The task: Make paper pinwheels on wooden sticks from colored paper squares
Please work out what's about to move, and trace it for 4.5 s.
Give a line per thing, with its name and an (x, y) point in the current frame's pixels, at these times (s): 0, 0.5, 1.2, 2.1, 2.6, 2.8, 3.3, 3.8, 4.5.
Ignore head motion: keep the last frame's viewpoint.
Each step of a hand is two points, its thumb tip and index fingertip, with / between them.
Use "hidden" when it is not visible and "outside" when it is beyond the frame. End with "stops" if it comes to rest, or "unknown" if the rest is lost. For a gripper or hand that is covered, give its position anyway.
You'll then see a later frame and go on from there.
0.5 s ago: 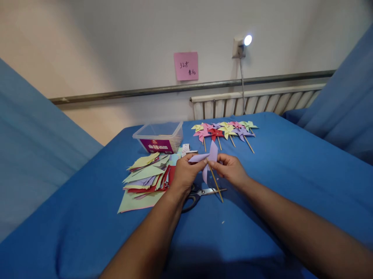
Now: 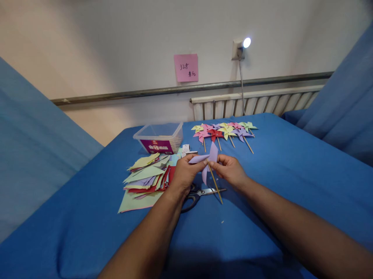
lavender paper pinwheel on wooden stick: (207, 161) (208, 162) (198, 155) (208, 149) (201, 154) (201, 156) (204, 158) stops
left hand: (211, 161)/(206, 158) (211, 162)/(206, 158) (199, 154)/(195, 150) (194, 151)/(189, 147) (202, 155)/(200, 155) (202, 156)/(200, 155) (207, 160)/(205, 158) stops
right hand: (208, 162)/(214, 168) (208, 162)/(214, 168) (206, 166)/(213, 157) (207, 162)/(211, 169) (201, 171)/(206, 174) (210, 163)/(208, 167) (208, 165)/(211, 169) (210, 160)/(211, 166) (205, 171)/(209, 162)

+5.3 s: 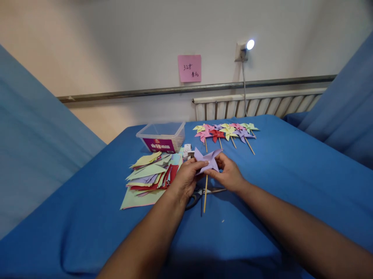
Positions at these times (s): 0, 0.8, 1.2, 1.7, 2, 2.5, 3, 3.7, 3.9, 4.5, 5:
lavender paper pinwheel on wooden stick: (207, 161) (208, 162) (208, 162) (208, 163) (207, 163) (206, 161) (207, 162) (211, 164) (213, 167) (213, 167) (210, 165)
left hand: (209, 163)/(207, 159) (209, 163)/(206, 160) (211, 163)/(207, 161) (212, 163)/(206, 162) (210, 163)/(206, 162) (207, 161)/(205, 160) (209, 162)/(206, 160) (215, 165)/(211, 163) (217, 167)/(211, 168) (218, 169)/(214, 166) (215, 165)/(210, 162)
right hand: (204, 172)/(209, 162) (203, 174)/(209, 160) (205, 170)/(209, 160) (206, 168)/(208, 162) (207, 167)/(209, 164) (206, 170)/(208, 164) (203, 175)/(207, 161) (222, 149)/(216, 154) (215, 156)/(216, 162) (215, 160)/(216, 163) (217, 165)/(210, 158)

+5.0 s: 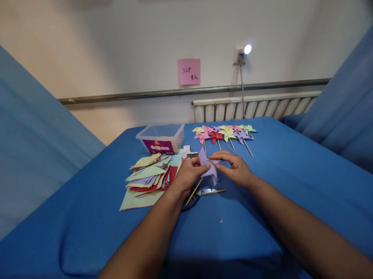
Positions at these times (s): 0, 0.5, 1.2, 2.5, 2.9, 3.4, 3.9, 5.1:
right hand: (216, 166)/(209, 160) (215, 163)/(209, 162) (218, 162)/(209, 159) (214, 165)/(210, 161) (214, 164)/(209, 160) (216, 161)/(212, 153) (216, 161)/(211, 158) (215, 157)/(215, 161)

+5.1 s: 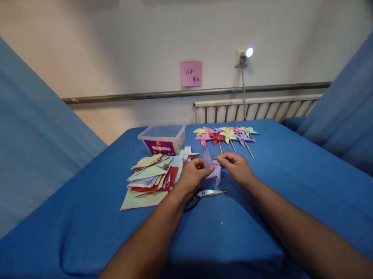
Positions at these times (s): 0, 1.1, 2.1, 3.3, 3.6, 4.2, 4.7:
lavender paper pinwheel on wooden stick: (212, 167) (210, 164) (212, 164) (213, 173) (214, 177) (210, 176) (212, 170)
left hand: (218, 168)/(212, 166) (214, 164)/(210, 159) (217, 166)/(213, 164) (212, 162)/(209, 165) (214, 169)/(211, 166) stops
right hand: (217, 158)/(216, 162) (214, 162)/(215, 164) (214, 162)/(216, 166) (213, 170)/(211, 167) (212, 174)/(211, 170) (210, 175)/(210, 173) (209, 168)/(213, 169)

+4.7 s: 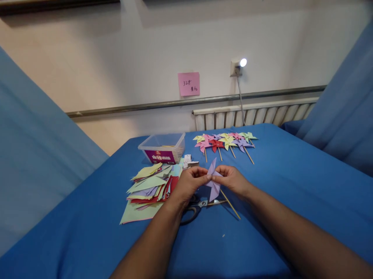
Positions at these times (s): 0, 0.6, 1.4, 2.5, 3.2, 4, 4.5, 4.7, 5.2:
lavender paper pinwheel on wooden stick: (213, 179) (212, 177) (211, 177) (210, 179) (210, 178) (212, 175) stops
left hand: (215, 178)/(210, 175) (214, 175)/(210, 170) (210, 170)/(210, 170) (212, 170)/(207, 173) (211, 169)/(208, 170) (210, 170)/(207, 168) (205, 165)/(202, 159) (209, 168)/(206, 161) (210, 169)/(207, 162)
right hand: (210, 178)/(215, 178) (210, 174)/(214, 176) (209, 175)/(213, 177) (210, 177)/(212, 177) (209, 177)/(212, 178) (211, 174)/(215, 175) (216, 167)/(218, 170) (215, 169)/(216, 171) (215, 170)/(215, 171)

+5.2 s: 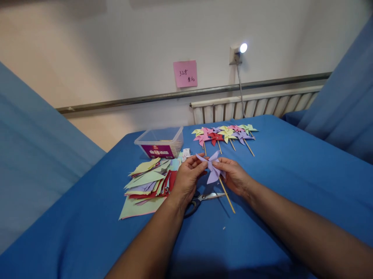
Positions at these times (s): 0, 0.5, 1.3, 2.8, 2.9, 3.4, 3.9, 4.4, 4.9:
left hand: (208, 162)/(204, 156) (213, 165)/(209, 161) (224, 178)/(217, 171) (217, 167)/(212, 165) (216, 165)/(212, 163) (214, 165)/(212, 163) (214, 167)/(212, 163) (217, 171)/(216, 166) (210, 168)/(208, 164)
right hand: (213, 164)/(214, 165) (214, 162)/(216, 163) (217, 159)/(217, 157) (213, 162)/(212, 159) (212, 162)/(211, 159) (217, 156)/(212, 162) (223, 153)/(219, 148) (217, 160)/(216, 161) (218, 157)/(214, 161)

